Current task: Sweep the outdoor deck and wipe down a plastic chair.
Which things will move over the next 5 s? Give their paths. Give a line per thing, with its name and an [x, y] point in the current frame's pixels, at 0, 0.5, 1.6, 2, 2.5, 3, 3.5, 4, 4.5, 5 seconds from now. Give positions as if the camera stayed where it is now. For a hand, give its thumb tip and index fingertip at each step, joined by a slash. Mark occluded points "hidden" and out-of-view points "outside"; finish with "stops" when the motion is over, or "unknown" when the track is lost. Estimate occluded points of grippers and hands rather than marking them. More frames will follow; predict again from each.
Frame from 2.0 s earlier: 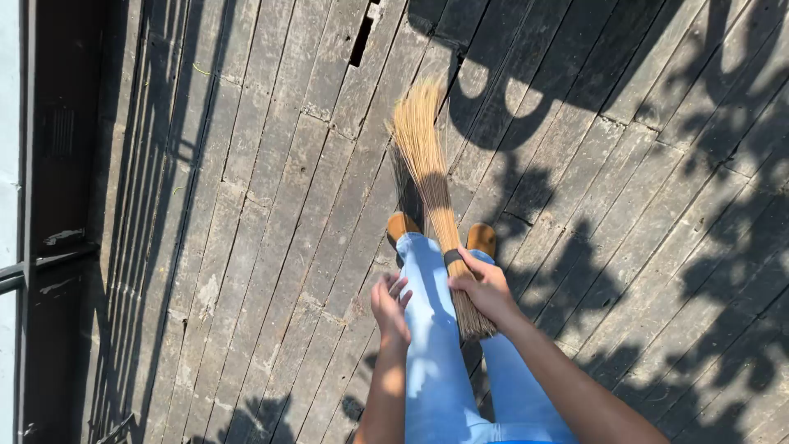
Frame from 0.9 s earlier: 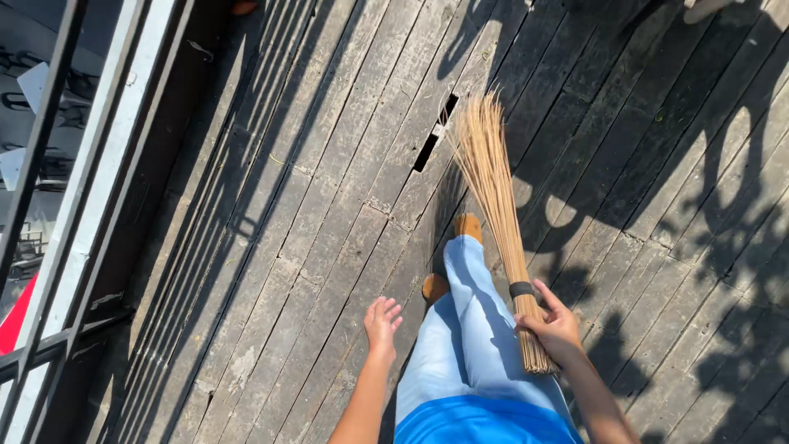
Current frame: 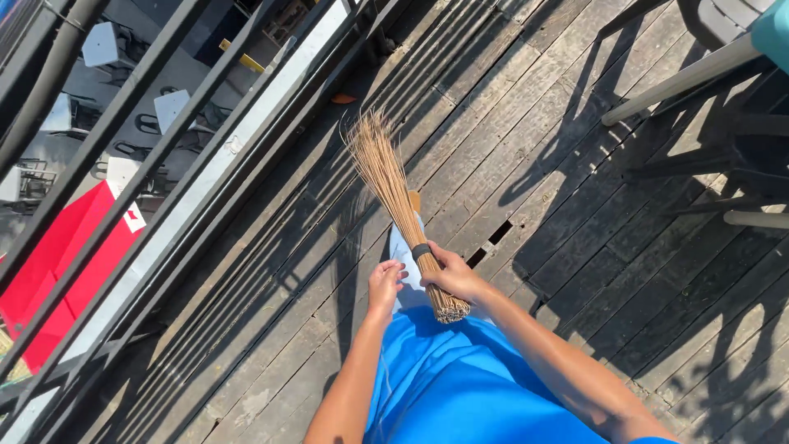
straw stick broom with black band: [404, 216] [394, 94] [596, 196] [688, 345] [760, 337] outside outside outside outside outside
orange dry leaf: [343, 99] [376, 27] [724, 225] stops
left hand: [399, 266]/[397, 262] [339, 175]/[338, 178] [510, 225]/[502, 223] [598, 277]/[591, 274] [653, 292]/[647, 289] [761, 316]/[747, 312] outside outside outside outside
right hand: [418, 281]/[425, 244] [393, 133]/[405, 128] [558, 243]/[573, 232] [667, 384]/[668, 376] [723, 380]/[719, 364] [786, 443]/[784, 435] outside outside outside outside

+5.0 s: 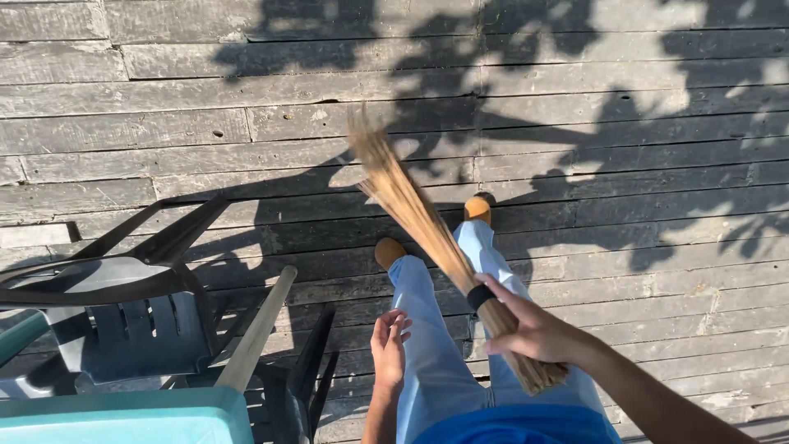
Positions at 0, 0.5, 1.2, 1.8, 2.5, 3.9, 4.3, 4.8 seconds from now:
straw stick broom with black band: [444, 249] [528, 87] [458, 50] outside outside outside outside outside
left hand: [400, 319]/[402, 312] [447, 259]/[448, 257] [466, 144]/[464, 144] [402, 80]/[401, 88] outside outside outside outside
right hand: [490, 352]/[478, 273] [599, 114]/[574, 101] [542, 82]/[494, 71] outside outside outside outside outside

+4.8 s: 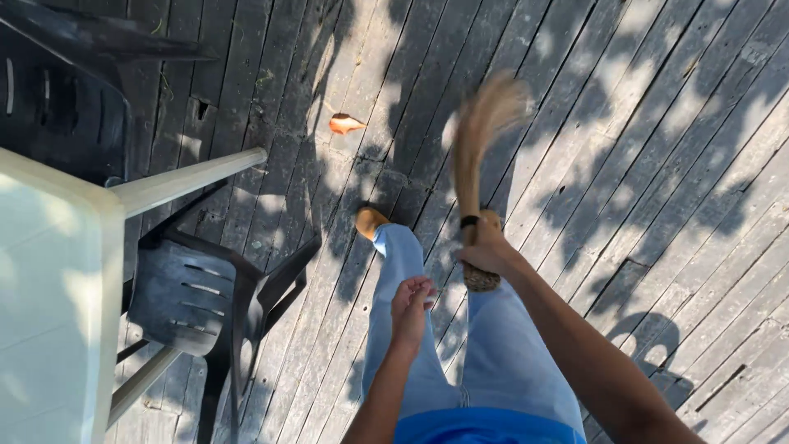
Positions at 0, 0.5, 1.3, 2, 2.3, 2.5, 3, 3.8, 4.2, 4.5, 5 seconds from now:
straw stick broom with black band: [470, 185] [264, 177] [139, 93] outside outside outside outside outside outside outside outside
left hand: [428, 286]/[426, 280] [268, 269]/[270, 264] [228, 256]/[231, 247] [228, 137]/[224, 130] [169, 143]/[172, 140] [57, 64]/[68, 62] outside outside outside outside outside
right hand: [453, 259]/[476, 225] [246, 287]/[297, 229] [190, 179]/[181, 130] outside outside outside outside outside outside outside outside

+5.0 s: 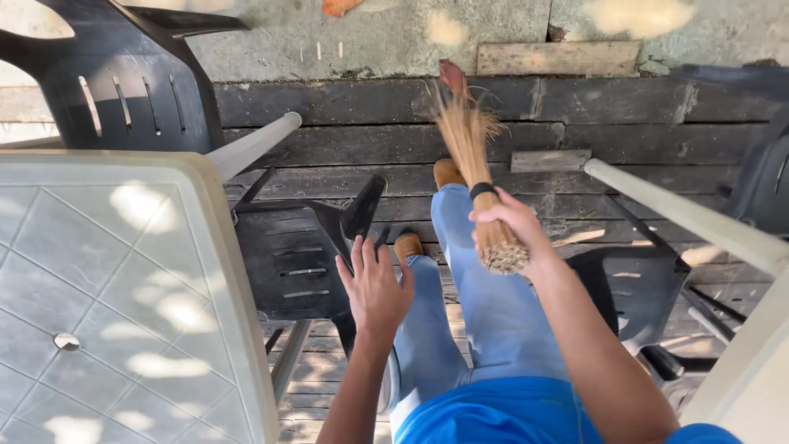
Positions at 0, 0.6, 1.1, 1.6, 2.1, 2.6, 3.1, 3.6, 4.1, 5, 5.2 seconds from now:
straw stick broom with black band: [476, 173] [450, 217] outside [380, 70] outside outside outside outside outside outside outside
dark red dry leaf: [452, 78] [440, 4] outside hidden hidden hidden hidden hidden hidden outside outside
left hand: [403, 269]/[386, 253] [398, 276]/[381, 257] [403, 257]/[384, 253] [404, 238]/[379, 231] [345, 116]/[326, 105] [348, 67]/[333, 57] outside outside outside outside outside
right hand: [480, 216]/[486, 185] [520, 288]/[504, 232] outside [458, 85]/[428, 71] outside outside outside outside outside outside outside

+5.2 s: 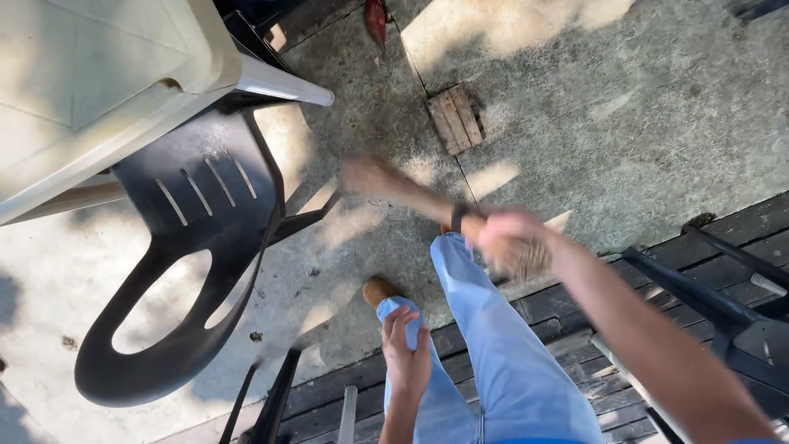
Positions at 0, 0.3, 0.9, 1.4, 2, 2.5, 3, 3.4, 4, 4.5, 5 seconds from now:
straw stick broom with black band: [441, 210] [482, 2] [495, 2] [400, 258] outside outside [186, 415] outside outside [26, 317] outside
left hand: [425, 328]/[419, 317] [453, 307]/[444, 298] [441, 306]/[432, 298] [437, 357]/[430, 348] outside outside outside outside outside outside/[40, 443] outside
right hand: [483, 245]/[463, 217] [468, 19]/outside [517, 14]/outside [445, 337]/[444, 310] outside outside outside/[211, 409] outside outside [21, 333]/[41, 299] outside

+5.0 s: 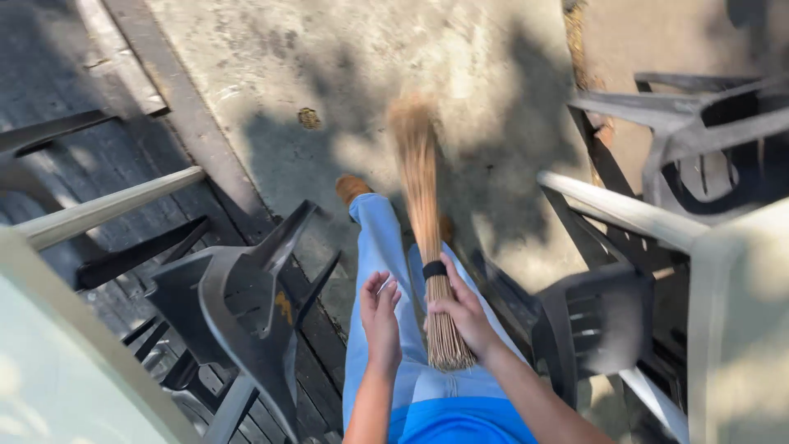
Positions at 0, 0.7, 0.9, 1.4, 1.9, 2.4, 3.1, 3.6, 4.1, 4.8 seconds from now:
straw stick broom with black band: [427, 234] [366, 79] [417, 57] outside outside outside outside outside outside outside
left hand: [393, 284]/[378, 273] [229, 212]/[225, 212] [234, 178]/[230, 182] [383, 6]/[374, 18] outside outside outside outside outside outside
right hand: [432, 306]/[443, 255] [420, 113]/[425, 104] [427, 117]/[447, 74] outside/[416, 2] outside outside outside outside outside outside

